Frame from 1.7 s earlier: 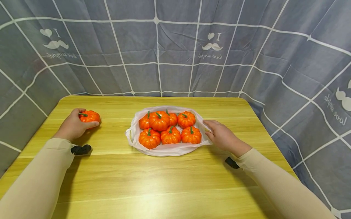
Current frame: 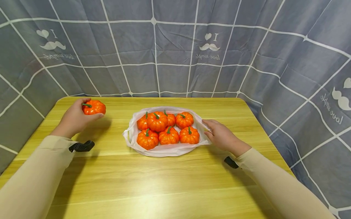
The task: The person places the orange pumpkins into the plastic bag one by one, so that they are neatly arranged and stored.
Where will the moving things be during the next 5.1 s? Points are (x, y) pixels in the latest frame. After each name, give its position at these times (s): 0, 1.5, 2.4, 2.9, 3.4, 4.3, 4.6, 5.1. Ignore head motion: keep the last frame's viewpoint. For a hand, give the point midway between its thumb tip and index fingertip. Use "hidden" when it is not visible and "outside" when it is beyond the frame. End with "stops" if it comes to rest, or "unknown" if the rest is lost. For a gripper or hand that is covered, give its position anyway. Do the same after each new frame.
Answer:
small orange pumpkin: (94, 108) (160, 108) (180, 119) (181, 121) (180, 122) stops
left hand: (94, 106) (162, 108) (181, 119) (181, 121) (181, 123) (181, 121) stops

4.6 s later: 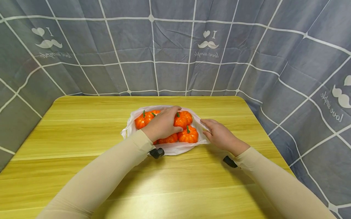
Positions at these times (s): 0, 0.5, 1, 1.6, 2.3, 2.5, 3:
left hand: (180, 119) (180, 118) (168, 117) (152, 119) (143, 119) (141, 120) (133, 119)

